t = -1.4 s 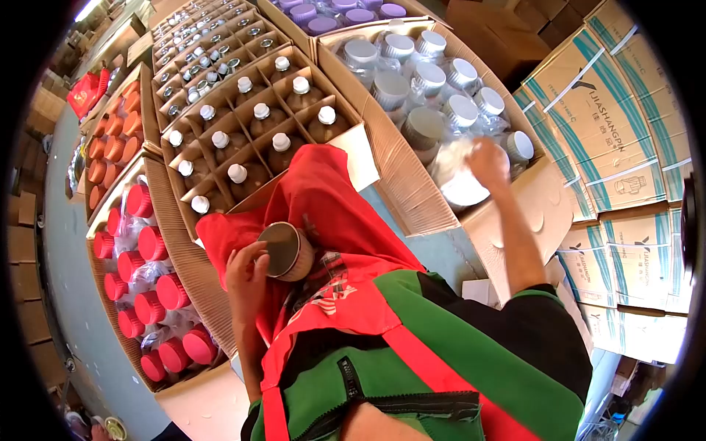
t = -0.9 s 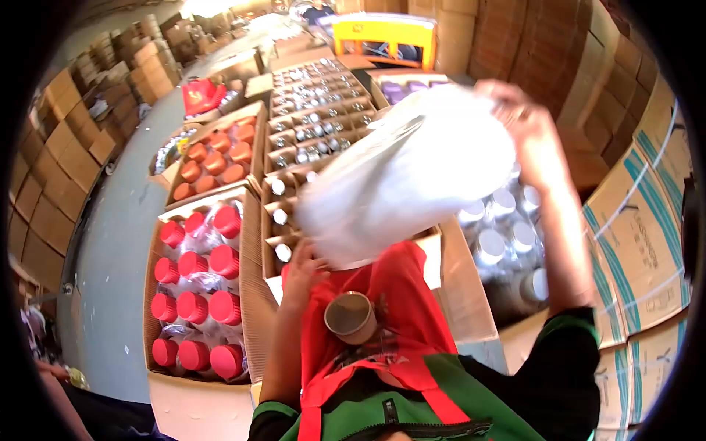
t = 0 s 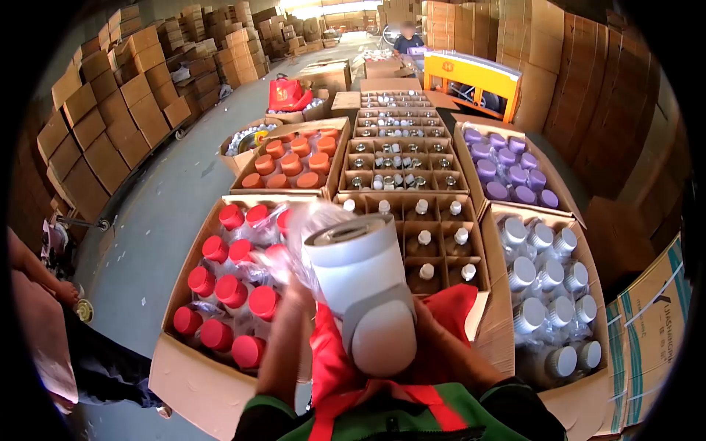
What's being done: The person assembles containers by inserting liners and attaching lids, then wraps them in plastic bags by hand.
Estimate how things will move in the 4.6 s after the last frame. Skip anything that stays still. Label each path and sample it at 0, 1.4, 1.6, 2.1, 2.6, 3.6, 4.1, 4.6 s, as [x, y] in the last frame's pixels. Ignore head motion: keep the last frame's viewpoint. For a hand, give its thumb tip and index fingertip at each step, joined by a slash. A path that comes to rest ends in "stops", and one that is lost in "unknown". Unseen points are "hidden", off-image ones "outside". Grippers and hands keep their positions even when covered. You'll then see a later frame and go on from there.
white and grey thermos shell: [366, 289] [353, 228] [367, 253] [408, 317] [418, 280] [398, 273] [421, 265] [421, 265]
clear plastic bag: [303, 243] [343, 311] stops
round grey thermos base lid: [349, 232] [386, 231] [383, 238] [398, 255] [402, 233] [393, 228] hidden hidden
silver glass thermos liner: [464, 276] [464, 276] [464, 276] [464, 276] [464, 276] [462, 269] [400, 194] [382, 218]
left hand: [304, 253]/[340, 247] [327, 205]/[369, 209] [339, 202]/[386, 215] [319, 216]/[365, 210] [292, 237]/[348, 211] [387, 249]/[388, 245] [350, 176]/[378, 171] [353, 221]/[363, 168]
right hand: [402, 291]/[383, 295] [435, 218]/[414, 204] [428, 248]/[401, 223] [447, 279]/[419, 221] [462, 243]/[431, 205] [463, 271]/[472, 258] [424, 223]/[428, 186] [411, 250]/[424, 195]

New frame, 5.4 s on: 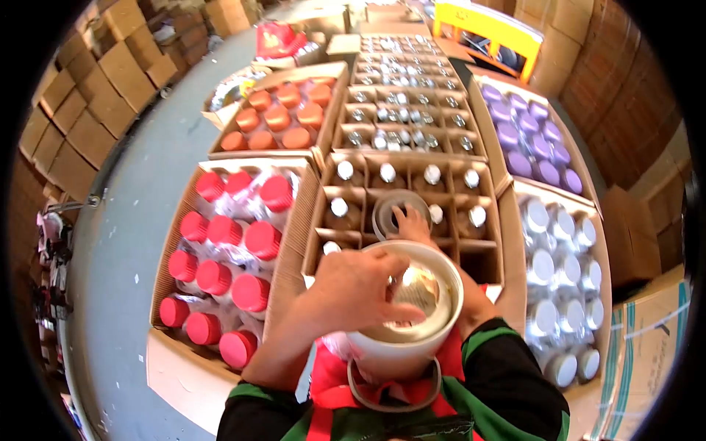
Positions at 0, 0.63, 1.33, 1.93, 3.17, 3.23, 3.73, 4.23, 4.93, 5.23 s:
white and grey thermos shell: [395, 336] [392, 344] [393, 334] [389, 341] [403, 366] [403, 366] [403, 366] [406, 370] [407, 369] [402, 342]
round grey thermos base lid: [399, 215] [404, 209] [406, 211] [420, 173] [360, 222] [360, 200] [437, 206] [414, 280] [412, 285] [409, 261]
silver glass thermos liner: [414, 295] [403, 298] [393, 292] [393, 299] [413, 324] [413, 324] [413, 324] [407, 351] hidden hidden
left hand: [416, 315]/[396, 268] [401, 289]/[394, 260] [366, 266]/[371, 253] [362, 240]/[364, 228] [353, 249]/[317, 204] [379, 264]/[326, 209] [396, 279]/[400, 228] [394, 308]/[391, 251] [293, 188]/[364, 181] [370, 245]/[383, 240]
right hand: [390, 235]/[395, 204] [407, 223]/[409, 225] [408, 236]/[412, 226] [429, 189]/[428, 176] [387, 257]/[371, 209] [384, 240]/[383, 188] [473, 195]/[441, 200] [468, 266]/[440, 260] [385, 339]/[395, 270] [434, 275]/[429, 272]

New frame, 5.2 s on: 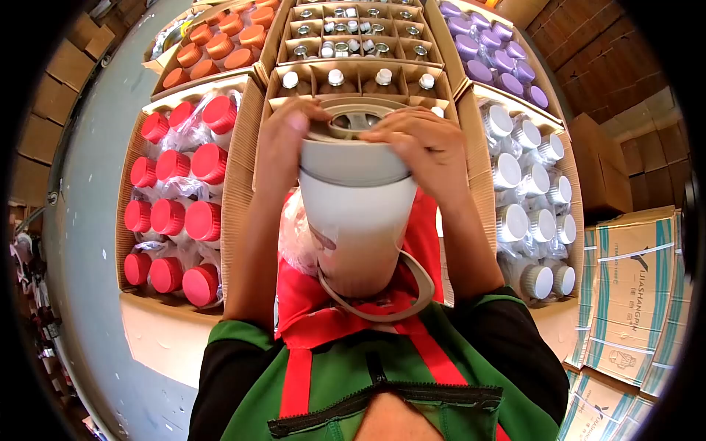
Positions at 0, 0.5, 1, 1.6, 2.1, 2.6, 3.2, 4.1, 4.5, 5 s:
white and grey thermos shell: [356, 226] [369, 232] [357, 224] [349, 219] [355, 221] [380, 255] [364, 210] stops
clear plastic bag: [296, 234] [296, 234] [296, 234] [296, 234] [296, 234] [282, 179] [272, 82] [313, 95] [320, 99] [373, 170]
round grey thermos base lid: [355, 135] [368, 135] [355, 129] [342, 124] [351, 133] [422, 194] [374, 123] stops
left hand: [304, 114]/[323, 116] [384, 196]/[365, 95] [310, 148]/[306, 88] [302, 140]/[317, 128] [328, 148]/[339, 138] [239, 170]/[243, 161] [272, 138]/[266, 117] [308, 96]/[313, 94] [239, 117]/[258, 113] [275, 335]/[286, 321]
right hand: [383, 136]/[378, 141] [416, 71]/[395, 67] [419, 138]/[369, 118] [393, 108]/[368, 109] [408, 82]/[370, 111] [523, 157]/[487, 196] [395, 73]/[362, 76] [364, 81]/[376, 61] [429, 103]/[424, 96] [489, 156]/[486, 169]

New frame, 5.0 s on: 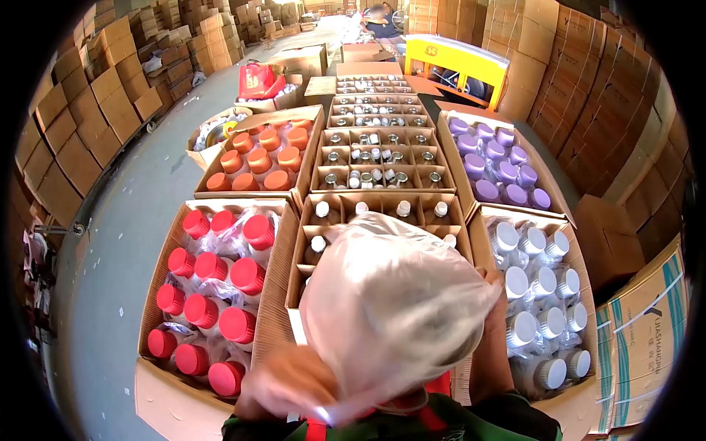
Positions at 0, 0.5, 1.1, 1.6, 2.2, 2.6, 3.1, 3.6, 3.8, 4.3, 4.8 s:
white and grey thermos shell: [392, 347] [397, 342] [395, 342] [397, 346] [391, 322] [375, 341] [329, 322] [371, 285] [380, 279] hidden hidden
clear plastic bag: [392, 309] [364, 310] [327, 269] [330, 276] [375, 263] [381, 292] [328, 313] [385, 292] [391, 289] hidden hidden
round grey thermos base lid: [414, 303] [405, 282] [409, 284] [412, 291] [408, 262] [386, 284] hidden hidden hidden hidden hidden
red-capped white thermos in bag: [227, 377] [227, 377] [227, 377] [227, 377] [227, 377] [227, 377] [227, 377] [227, 377] [234, 375] [188, 345] [319, 109]
left hand: [322, 415]/[329, 409] [376, 401]/[386, 392] [332, 309]/[345, 309] [337, 276]/[346, 281] [365, 409]/[379, 401] [306, 391]/[297, 343] [297, 348]/[311, 319] [230, 341]/[222, 335] [229, 341]/[230, 341] [142, 243]/[142, 236] outside
right hand: [484, 286]/[483, 296] [434, 266]/[427, 249] [415, 244]/[402, 239] [417, 256]/[400, 249] [418, 284]/[417, 248] [408, 370]/[407, 338] [366, 363]/[357, 335] [395, 327]/[395, 318] [404, 328]/[402, 320] unknown

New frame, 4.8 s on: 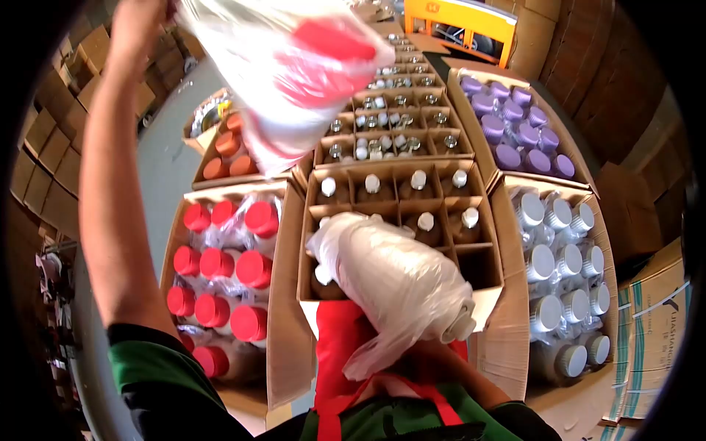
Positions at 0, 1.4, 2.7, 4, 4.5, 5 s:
white and grey thermos shell: hidden [233, 366] [247, 375] stops
clear plastic bag: hidden [223, 361] [237, 370] [248, 366] stops
red-capped white thermos in bag: [298, 83] [393, 163] stops
white and red thermos shell: [212, 361] [212, 361] [212, 361] [213, 363] [147, 391] [372, 369]
clear plastic bag: hidden hidden hidden [221, 352] [168, 360] [405, 359]
left hand: outside [200, 385]/[209, 376] [256, 350]/[241, 332] [248, 331]/[244, 325] [195, 376]/[194, 358] [325, 413]/[308, 436]

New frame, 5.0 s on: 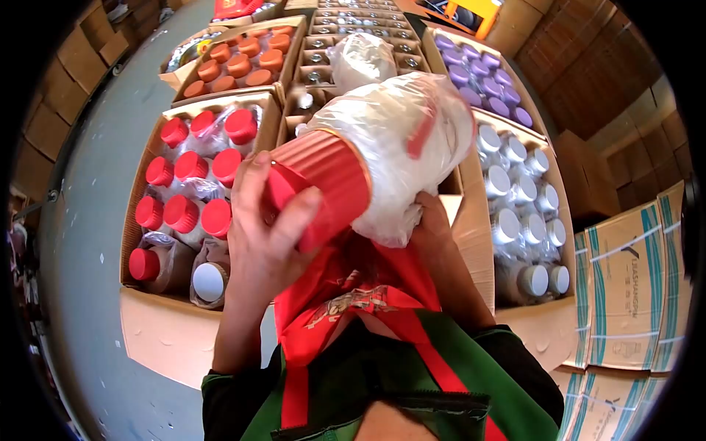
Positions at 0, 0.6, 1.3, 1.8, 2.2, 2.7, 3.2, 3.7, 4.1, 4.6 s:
white and red thermos shell: [370, 154] [370, 221] [388, 162] [452, 218] [464, 223] [398, 179] [418, 79] [442, 13] [446, 71] [380, 150]
clear plastic bag: [397, 149] [290, 171] [311, 121] [309, 47] [300, 232] stops
left hand: [317, 228]/[318, 188] [234, 201]/[225, 174] [290, 154]/[267, 55] unknown
right hand: [410, 196]/[403, 167] [385, 195]/[369, 175] [392, 169]/[377, 176] [410, 134]/[368, 141] [486, 298]/[448, 241] [338, 126]/[348, 128] [429, 118]/[394, 86] [475, 134]/[431, 91] [429, 84]/[397, 79] [382, 138]/[386, 136]

